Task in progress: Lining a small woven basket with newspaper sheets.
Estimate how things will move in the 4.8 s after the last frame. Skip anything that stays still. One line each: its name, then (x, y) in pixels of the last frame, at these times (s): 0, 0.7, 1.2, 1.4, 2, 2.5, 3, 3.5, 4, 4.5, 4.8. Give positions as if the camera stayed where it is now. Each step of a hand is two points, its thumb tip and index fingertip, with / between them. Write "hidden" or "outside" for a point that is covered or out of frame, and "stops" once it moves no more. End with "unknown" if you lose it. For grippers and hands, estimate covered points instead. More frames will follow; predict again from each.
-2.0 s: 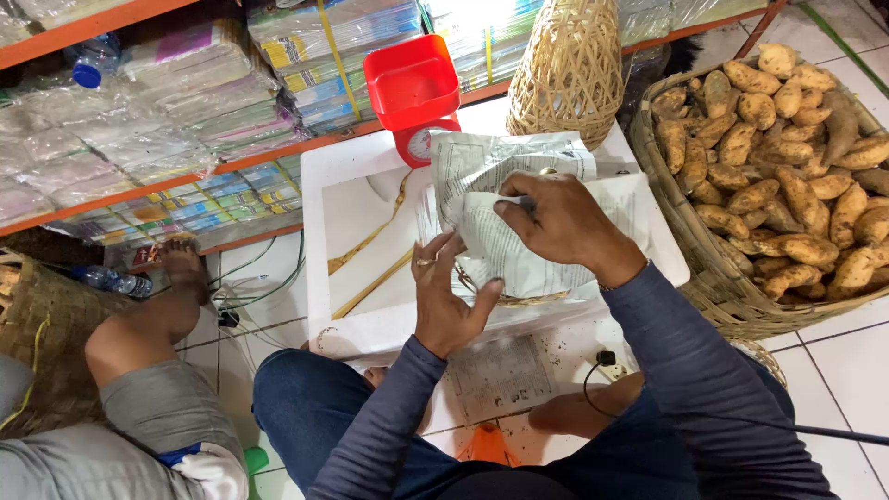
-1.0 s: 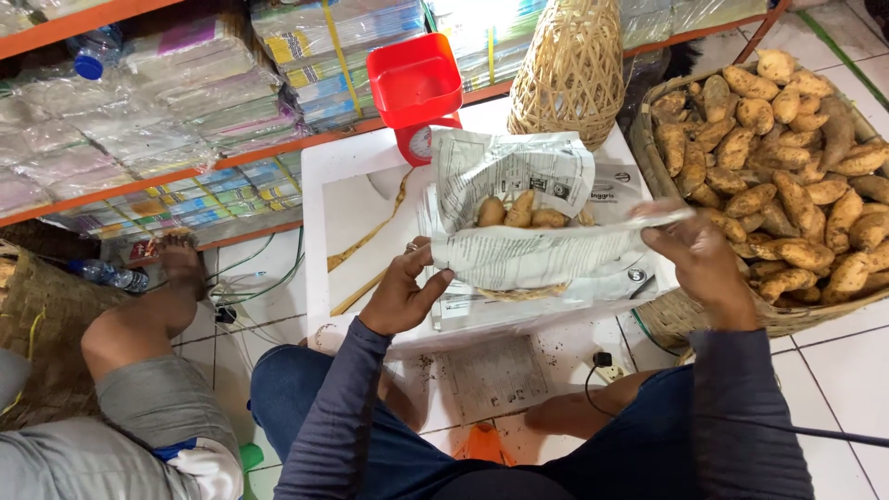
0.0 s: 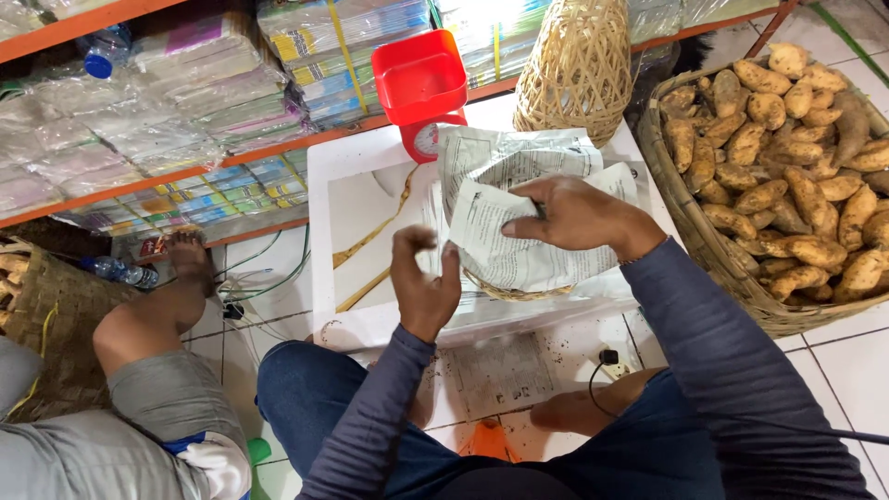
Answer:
left hand: (448, 243)/(433, 237) (487, 268)/(446, 233) (489, 272)/(459, 230) (492, 277)/(473, 239) (506, 302)/(495, 273) (499, 310)/(497, 286) (495, 304)/(492, 297) (475, 263)/(469, 263) (462, 256)/(419, 216) (567, 301)/(565, 277) (582, 265)/(579, 209)
right hand: (495, 237)/(500, 208) (480, 220)/(498, 219) (488, 188)/(501, 203) (483, 197)/(496, 208) (490, 211)/(495, 172) (592, 250)/(630, 217) (620, 234)/(629, 210) (598, 250)/(608, 224) (621, 248)/(619, 235) (600, 270)/(606, 252) (607, 262)/(615, 240)

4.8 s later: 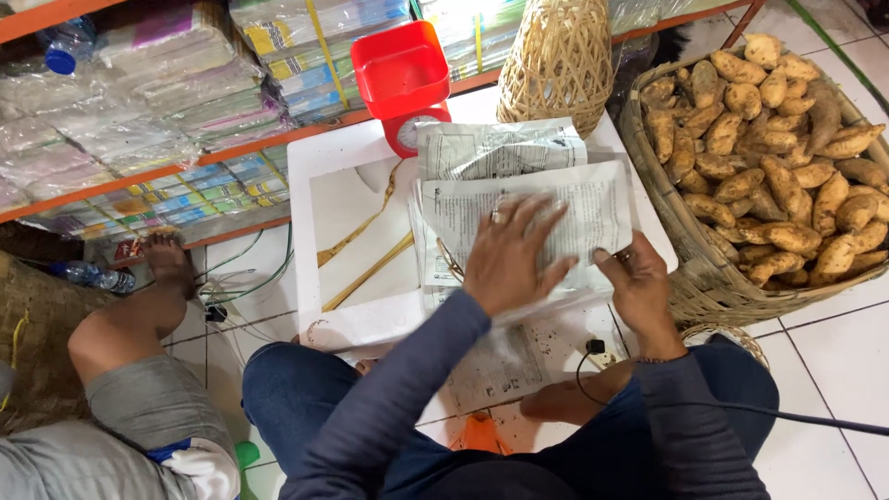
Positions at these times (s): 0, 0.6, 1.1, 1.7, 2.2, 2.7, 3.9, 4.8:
left hand: (569, 259)/(565, 203) (587, 183)/(559, 192) (616, 228)/(597, 205) (602, 200)/(599, 165) (517, 217)/(509, 184) (480, 266)/(467, 240) (482, 282)/(464, 244) (448, 236)/(404, 202)
right hand: (593, 255)/(601, 233) (573, 275)/(589, 255) (568, 267)/(581, 239) (564, 249)/(579, 261) (565, 248)/(576, 251) (577, 250)/(581, 259) (539, 270)/(554, 236) (483, 237)/(478, 198)

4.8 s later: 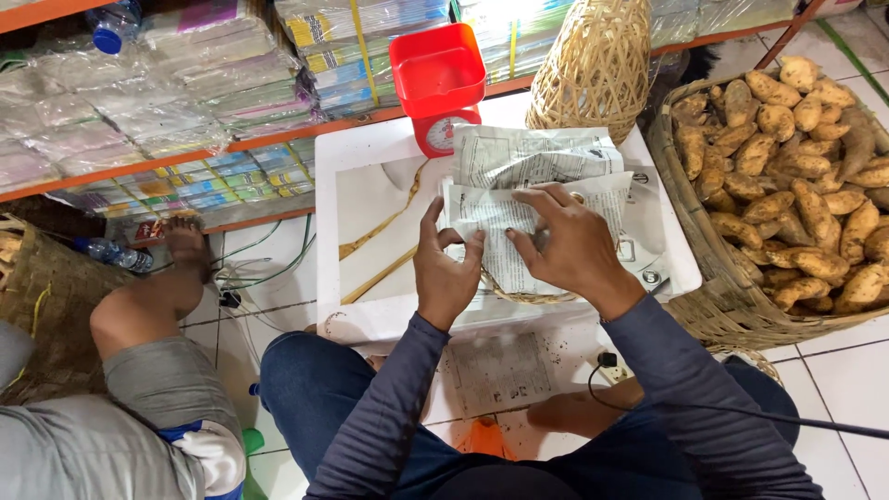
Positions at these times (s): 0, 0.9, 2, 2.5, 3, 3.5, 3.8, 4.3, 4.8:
newspaper sheet with dense text: (538, 235) (544, 234) (545, 238) (546, 239) (540, 238) (550, 223) (543, 231) (550, 233) (556, 236)
left hand: (478, 236)/(437, 199) (482, 237)/(436, 201) (489, 245)/(475, 227) (485, 239)/(479, 238) (480, 239)/(474, 251) (513, 251)/(524, 232) (516, 275)/(499, 221) (526, 284)/(504, 219) (590, 236)/(605, 166)
right hand: (514, 238)/(512, 200) (490, 194)/(476, 173) (486, 216)/(477, 213) (475, 226)/(463, 221) (504, 158)/(504, 124) (524, 280)/(520, 265) (537, 278)/(537, 231) (588, 251)/(598, 224) (617, 233)/(630, 211)

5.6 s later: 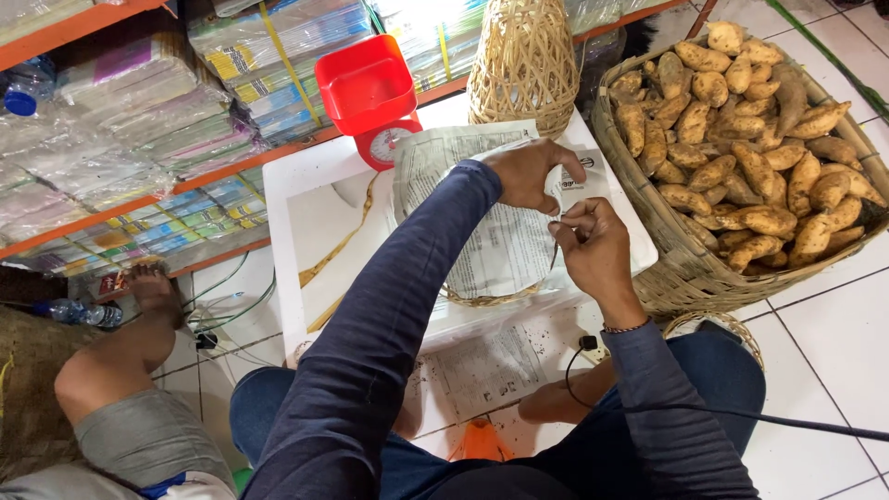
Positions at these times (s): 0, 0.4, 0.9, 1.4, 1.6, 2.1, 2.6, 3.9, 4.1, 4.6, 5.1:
newspaper sheet with dense text: (500, 239) (501, 240) (498, 240) (496, 237) (496, 237) (495, 240) (500, 244) (492, 248) (492, 247) (490, 248) (485, 250)
left hand: (556, 210)/(582, 178) (565, 194)/(577, 168) (558, 182)/(571, 159) (546, 198)/(562, 185) (541, 198)/(552, 187) (550, 194)/(554, 189) (545, 196)/(539, 195) (485, 285)/(462, 231) (486, 290)/(465, 233) (484, 286)/(465, 228) (384, 230)/(375, 218)
right hand: (554, 226)/(571, 216) (554, 227)/(571, 220) (555, 225)/(564, 219) (551, 230)/(562, 211) (552, 229)/(563, 211) (551, 220)/(557, 217) (551, 222)/(566, 225) (521, 252)/(534, 210) (520, 245)/(531, 206) (524, 241)/(533, 209) (548, 242)/(562, 231)

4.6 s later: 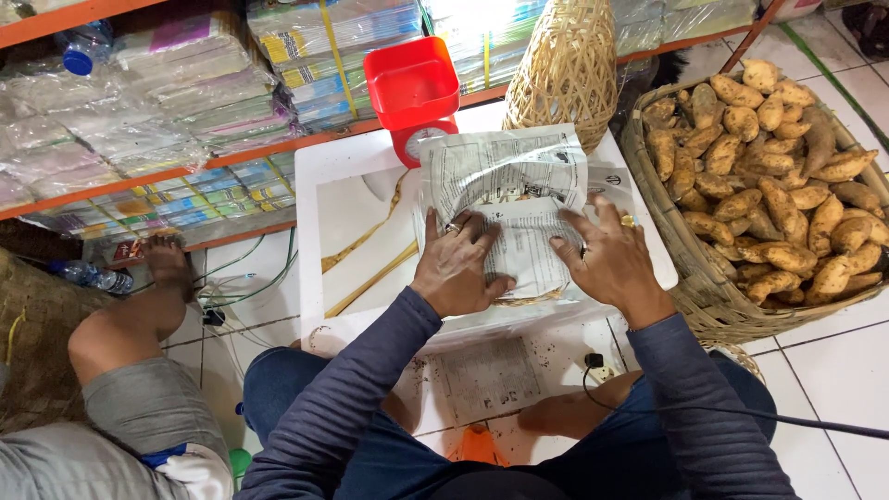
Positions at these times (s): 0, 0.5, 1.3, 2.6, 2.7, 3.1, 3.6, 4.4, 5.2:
small woven basket with sweet potatoes: (517, 240) (517, 240) (516, 238) (535, 222) (531, 215) (517, 223) (509, 223) stops
newspaper sheet with dense text: (521, 247) (516, 248) (519, 236) (532, 206) (527, 202) (516, 219) (502, 218) stops
newspaper sheet with pictures: (504, 165) (504, 165) (470, 171) (462, 247) (460, 251) (500, 297) (489, 294) (486, 303) (490, 305)
left hand: (512, 283)/(499, 225) (419, 219)/(410, 206) (418, 218)/(454, 199) (423, 222)/(432, 220) (423, 222)/(434, 220) (423, 217)/(438, 212) (452, 236)/(451, 216) (470, 261)/(452, 216) (466, 250)/(457, 191)
right hand: (557, 243)/(566, 214) (583, 246)/(594, 238) (558, 282)/(567, 258) (591, 256)/(593, 232) (592, 231)/(601, 219) (573, 212)/(568, 199) (565, 218)/(570, 198) (555, 270)/(548, 260) (562, 270)/(557, 262)

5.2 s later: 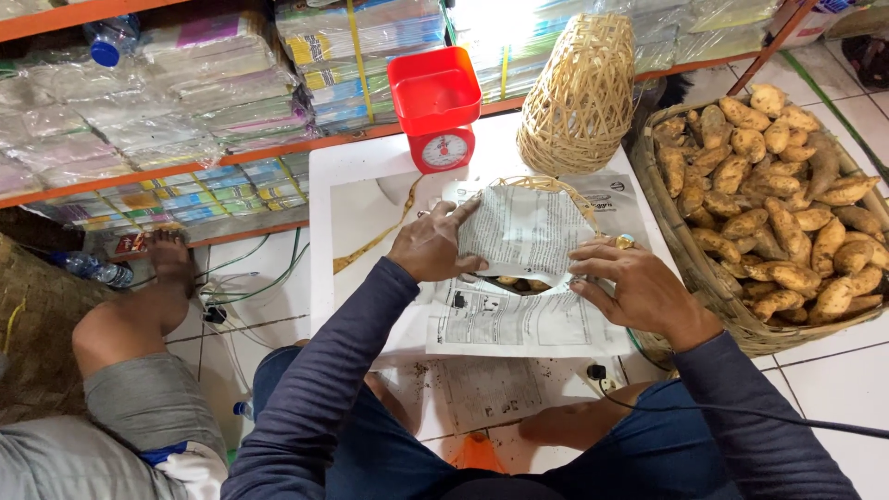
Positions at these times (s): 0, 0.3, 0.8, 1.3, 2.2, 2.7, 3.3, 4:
newspaper sheet with pictures: (517, 315) (514, 302) (525, 328) (525, 322) (526, 299) (533, 286) (526, 218) (531, 236)
left hand: (482, 260)/(475, 202) (477, 209)/(471, 209) (487, 216)/(469, 202) (488, 205)/(479, 214) (443, 236)/(459, 207) (428, 260)/(470, 236) (445, 223)/(449, 233) (468, 247)/(469, 218)
right hand: (578, 284)/(572, 276) (581, 262)/(574, 253) (574, 222)/(582, 216) (579, 220)/(582, 216) (625, 283)/(601, 249) (608, 256)/(590, 250) (614, 215)/(603, 227) (608, 254)/(602, 245)

